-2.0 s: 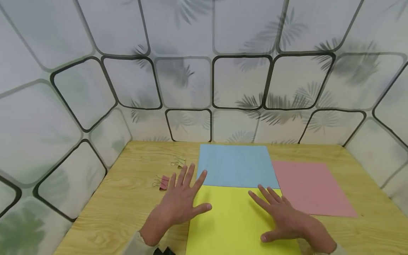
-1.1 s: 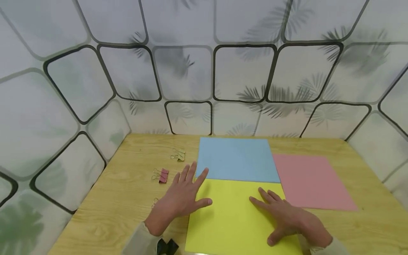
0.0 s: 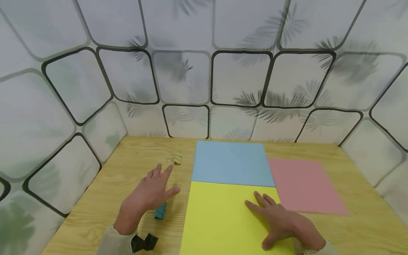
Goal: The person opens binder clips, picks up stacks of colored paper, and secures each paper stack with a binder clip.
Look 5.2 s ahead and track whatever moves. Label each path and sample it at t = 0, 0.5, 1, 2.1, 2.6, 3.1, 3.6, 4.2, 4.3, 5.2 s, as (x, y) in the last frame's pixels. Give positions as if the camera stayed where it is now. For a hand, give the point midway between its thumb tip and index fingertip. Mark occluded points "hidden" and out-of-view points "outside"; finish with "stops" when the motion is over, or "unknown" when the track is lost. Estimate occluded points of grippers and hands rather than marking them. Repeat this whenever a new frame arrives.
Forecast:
blue binder clip: (161, 211) (161, 211) (161, 211) (161, 211) (162, 209) (164, 205) (162, 144) (141, 136) stops
left hand: (176, 178) (172, 179) (164, 188) (152, 206) (157, 202) (161, 196) (157, 149) (144, 141) (143, 140) (140, 140)
right hand: (253, 225) (254, 224) (254, 224) (254, 224) (252, 222) (254, 219) (257, 213) (268, 202) stops

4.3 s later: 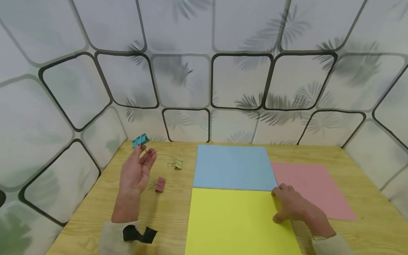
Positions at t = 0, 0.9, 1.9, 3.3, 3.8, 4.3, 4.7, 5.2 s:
yellow paper stack: (240, 223) (240, 223) (240, 223) (241, 223) (244, 217) (245, 197) (244, 174) (245, 156)
right hand: (272, 207) (271, 205) (274, 197) (273, 197) (275, 187) (281, 170) (288, 154) (292, 141)

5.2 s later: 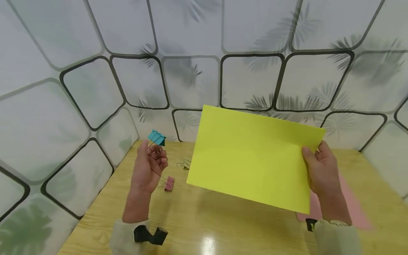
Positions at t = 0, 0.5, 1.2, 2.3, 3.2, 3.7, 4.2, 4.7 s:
blue binder clip: (157, 138) (172, 134) (167, 137) (179, 143) (183, 147) (186, 149) (187, 151) (188, 154)
yellow paper stack: (253, 158) (258, 157) (258, 158) (259, 158) (259, 161) (260, 160) (259, 162) (259, 165)
left hand: (153, 145) (169, 138) (163, 144) (173, 149) (176, 152) (179, 153) stops
right hand: (303, 144) (311, 142) (313, 141) stops

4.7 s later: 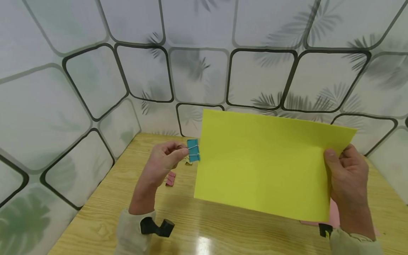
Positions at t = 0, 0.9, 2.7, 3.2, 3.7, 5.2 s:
blue binder clip: (193, 150) (195, 154) (192, 144) (190, 142) (188, 142) (194, 143)
yellow paper stack: (266, 165) (265, 167) (264, 158) (261, 153) hidden (261, 153)
left hand: (187, 151) (189, 154) (183, 143) (182, 141) (179, 139) (182, 142)
right hand: (327, 144) (325, 145) (320, 147) (310, 153) unknown

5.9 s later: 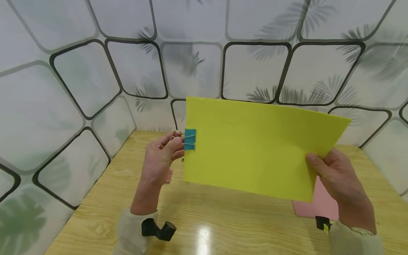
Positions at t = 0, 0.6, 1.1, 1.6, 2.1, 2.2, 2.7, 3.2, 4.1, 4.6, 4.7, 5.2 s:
blue binder clip: (190, 140) (193, 142) (191, 141) (191, 142) (191, 145) (190, 146) (195, 171) (196, 181) (196, 188) (197, 194) stops
yellow paper stack: (257, 148) (255, 146) (256, 145) (257, 147) (255, 149) (255, 150) (255, 171) (250, 186) (250, 200) (249, 210) stops
left hand: (179, 137) (181, 141) (181, 139) (181, 140) (181, 141) (182, 143) (190, 170) (191, 181) (189, 189) (189, 194) (189, 194) (193, 198)
right hand: (304, 150) (304, 150) (307, 151) (307, 149) (301, 154) (301, 156) (303, 174) (299, 187) (299, 199) (306, 209) (306, 211) (308, 212)

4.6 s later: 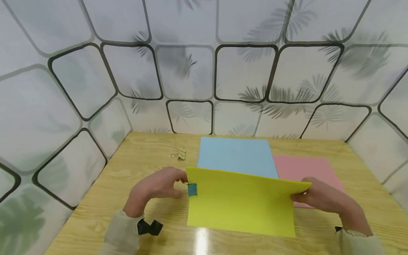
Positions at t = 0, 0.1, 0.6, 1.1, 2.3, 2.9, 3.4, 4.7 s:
blue binder clip: (193, 190) (193, 191) (195, 192) (195, 195) (194, 200) (196, 200) stops
yellow paper stack: (242, 203) (243, 204) (244, 204) (243, 206) (242, 207) (243, 209) (243, 209) (245, 213)
left hand: (185, 190) (185, 190) (189, 194) (190, 197) (186, 202) (189, 203) (190, 203) (194, 202)

